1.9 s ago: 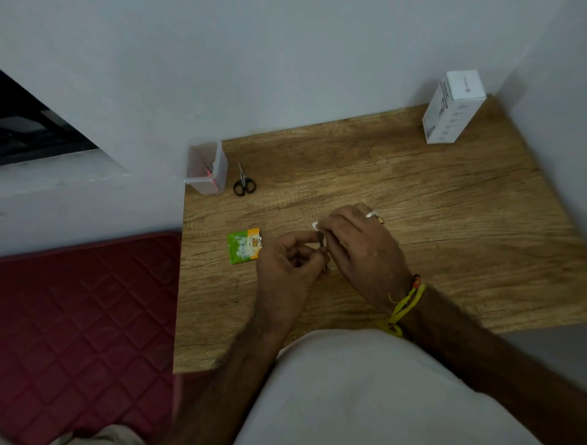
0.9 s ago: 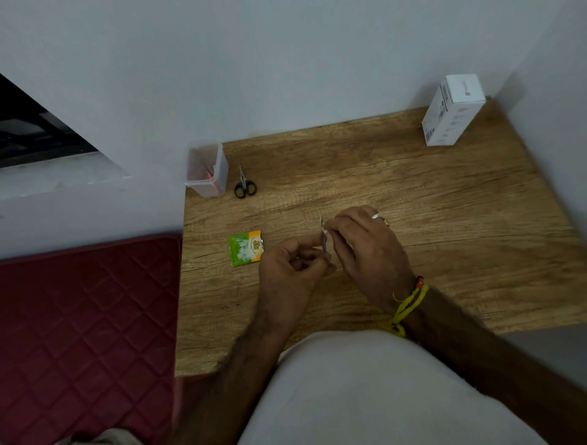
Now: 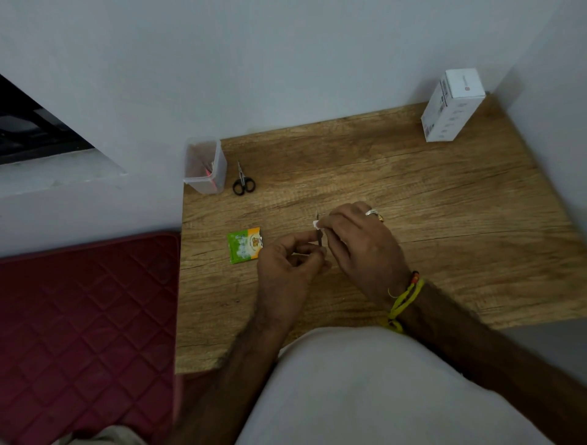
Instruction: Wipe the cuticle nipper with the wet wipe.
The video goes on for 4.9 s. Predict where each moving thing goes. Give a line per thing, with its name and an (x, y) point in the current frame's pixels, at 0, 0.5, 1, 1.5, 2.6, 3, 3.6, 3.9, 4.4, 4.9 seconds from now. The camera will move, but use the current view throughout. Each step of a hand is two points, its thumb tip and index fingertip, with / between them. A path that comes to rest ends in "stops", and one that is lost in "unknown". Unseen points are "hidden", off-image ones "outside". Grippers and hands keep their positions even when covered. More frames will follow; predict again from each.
slim metal cuticle tool: (320, 239) (321, 236) (322, 234) (319, 230) (314, 231) (300, 237) (302, 236) (299, 235) (292, 230) (291, 227)
small white wet wipe: (316, 224) (320, 225) (322, 225) (319, 223) (315, 234) (305, 244) (307, 244) (304, 248) (301, 251) (303, 238)
left hand: (319, 251)/(322, 235) (322, 255)/(327, 235) (326, 253)/(331, 237) (320, 249)/(321, 235) (326, 256)/(318, 234) (297, 224)/(306, 240) (295, 225)/(301, 239) (292, 224)/(298, 238) (284, 220)/(293, 234) (284, 220)/(294, 228)
right hand: (329, 228)/(323, 221) (330, 230)/(324, 223) (332, 229)/(325, 223) (328, 229)/(323, 223) (326, 237)/(320, 230) (321, 245)/(314, 241) (321, 247)/(311, 242) (319, 251)/(310, 247) (316, 255)/(305, 250) (308, 241)/(303, 240)

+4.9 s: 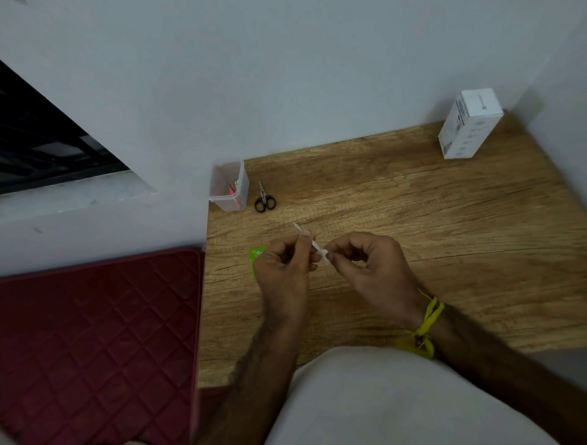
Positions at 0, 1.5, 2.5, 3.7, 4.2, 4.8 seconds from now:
slim metal cuticle tool: (313, 242) (343, 254) (338, 257) (340, 259) (336, 254) (338, 251)
small white wet wipe: (325, 253) (342, 232) (337, 239) (334, 246) stops
left hand: (306, 236)/(315, 243) (341, 261)/(343, 255) (337, 263)/(338, 254) (336, 261)/(336, 252) (337, 262)/(335, 250) (328, 249)/(339, 251)
right hand: (330, 256)/(325, 255) (352, 235)/(347, 230) (347, 243)/(343, 236) (343, 249)/(338, 244) stops

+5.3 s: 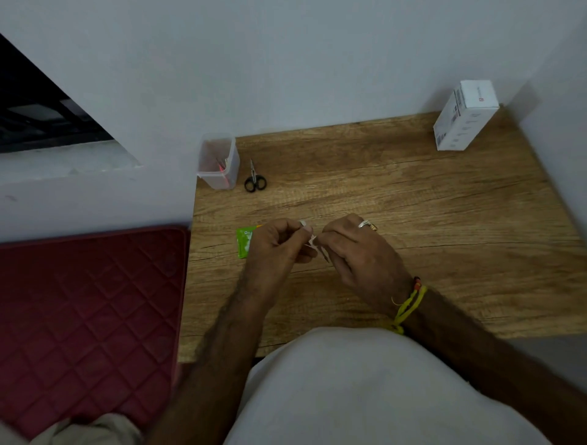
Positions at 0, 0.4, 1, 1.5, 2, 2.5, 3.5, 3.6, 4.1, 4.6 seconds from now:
slim metal cuticle tool: (315, 242) (315, 241) (311, 233) (305, 225) (315, 224) (316, 230) (326, 247) (325, 244) (267, 237) hidden
small white wet wipe: (313, 240) (314, 242) (315, 244) (315, 247) (319, 244) (323, 239) (326, 229) (327, 228) (300, 216) (285, 196)
left hand: (307, 230)/(312, 239) (304, 230)/(307, 241) (303, 220)/(306, 231) (297, 210)/(299, 222) (305, 212)/(308, 219) (308, 219)/(311, 227) (326, 238)/(316, 224) (327, 241)/(319, 227) (264, 224)/(256, 219) (209, 149)/(205, 140)
right hand: (327, 243)/(319, 239) (328, 247)/(320, 241) (327, 249)/(319, 244) (328, 250)/(318, 244) (323, 246)/(317, 244) (328, 241)/(320, 238) (329, 234)/(323, 230) (331, 232)/(326, 226) (297, 212)/(301, 216) (284, 197)/(294, 199)

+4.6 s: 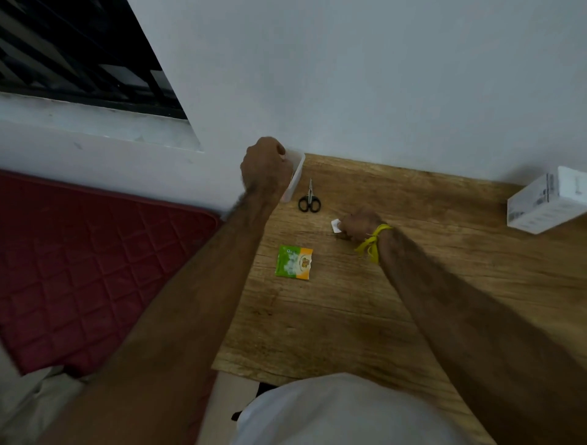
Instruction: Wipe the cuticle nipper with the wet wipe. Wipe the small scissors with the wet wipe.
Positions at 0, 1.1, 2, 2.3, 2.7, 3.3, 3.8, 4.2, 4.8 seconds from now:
small white wet wipe: (337, 226) (338, 225) (391, 280) (403, 281) (399, 288) (394, 261) (383, 266) (381, 266) (380, 274)
small black-handled scissors: (310, 198) (318, 191) (369, 282) (383, 286) (383, 289) (389, 292) (388, 300) stops
left hand: (282, 162)/(280, 152) (325, 210)/(311, 197) (379, 275)/(370, 280) (390, 290)/(379, 281) (385, 293)/(383, 285) (378, 291)/(393, 288) (378, 299)/(392, 290) (378, 302)/(389, 294) (377, 302)/(391, 296)
right hand: (336, 226)/(343, 230) (341, 225)/(340, 226) (392, 281)/(385, 279) (402, 284)/(397, 281) (399, 291)/(393, 284) (408, 265)/(404, 258) (394, 275)/(390, 263) (393, 277)/(387, 263) (391, 284)/(384, 272)

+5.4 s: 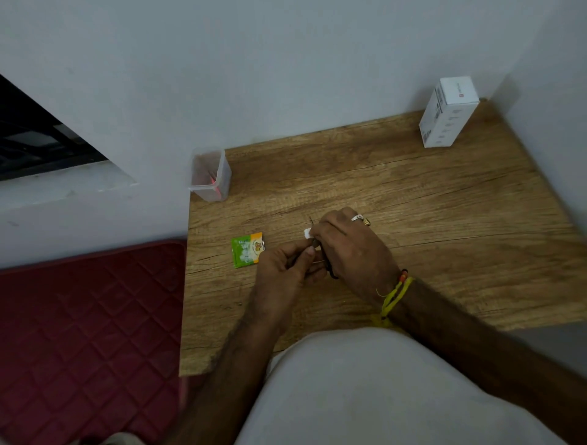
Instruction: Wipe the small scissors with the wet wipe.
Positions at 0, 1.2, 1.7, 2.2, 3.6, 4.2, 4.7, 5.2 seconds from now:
small white wet wipe: (308, 233) (307, 240) (307, 239) (312, 242) (323, 218) (309, 233) (308, 235) (307, 238)
small black-handled scissors: (319, 248) (308, 241) (309, 241) (313, 243) (307, 231) (307, 234) (307, 236) (303, 232)
left hand: (314, 251)/(325, 239) (304, 245)/(317, 237) (303, 244)/(316, 234) (308, 245)/(318, 236) (303, 236)/(301, 225) (302, 239)/(308, 231) (300, 240)/(306, 232) (297, 237)/(302, 230)
right hand: (321, 238)/(315, 229) (318, 242)/(313, 238) (315, 242)/(310, 241) (315, 238)/(323, 222) (324, 220)/(332, 207) (316, 231)/(315, 224) (316, 237)/(315, 230) (315, 238)/(314, 231)

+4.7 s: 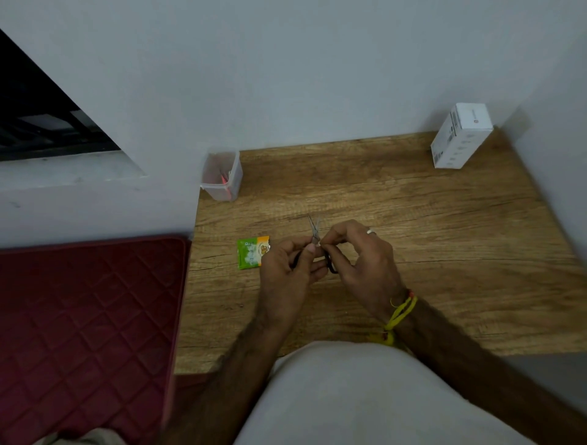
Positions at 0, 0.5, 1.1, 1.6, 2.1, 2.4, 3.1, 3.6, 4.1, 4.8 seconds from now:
small white wet wipe: (319, 243) (318, 246) (323, 244) (327, 250) (320, 251) (328, 245) (330, 231) (322, 237) (325, 236) (321, 234)
small black-handled scissors: (317, 244) (314, 240) (309, 231) (306, 226) (301, 225) (303, 224) (313, 229) (314, 232) (313, 233) (317, 237)
left hand: (310, 247)/(316, 240) (308, 244)/(313, 238) (303, 236)/(309, 231) (298, 232)/(303, 226) (295, 232)/(299, 226) (298, 230)/(303, 225) (309, 238)/(314, 230) (308, 240)/(314, 232) (306, 240)/(312, 233) (310, 246)/(317, 238)
right hand: (327, 246)/(327, 239) (326, 246)/(326, 239) (331, 248)/(331, 241) (333, 252)/(331, 243) (327, 255)/(325, 246) (335, 248)/(337, 239) (337, 234)/(344, 221) (331, 241)/(332, 232) (331, 241)/(334, 232) (327, 237)/(330, 224)

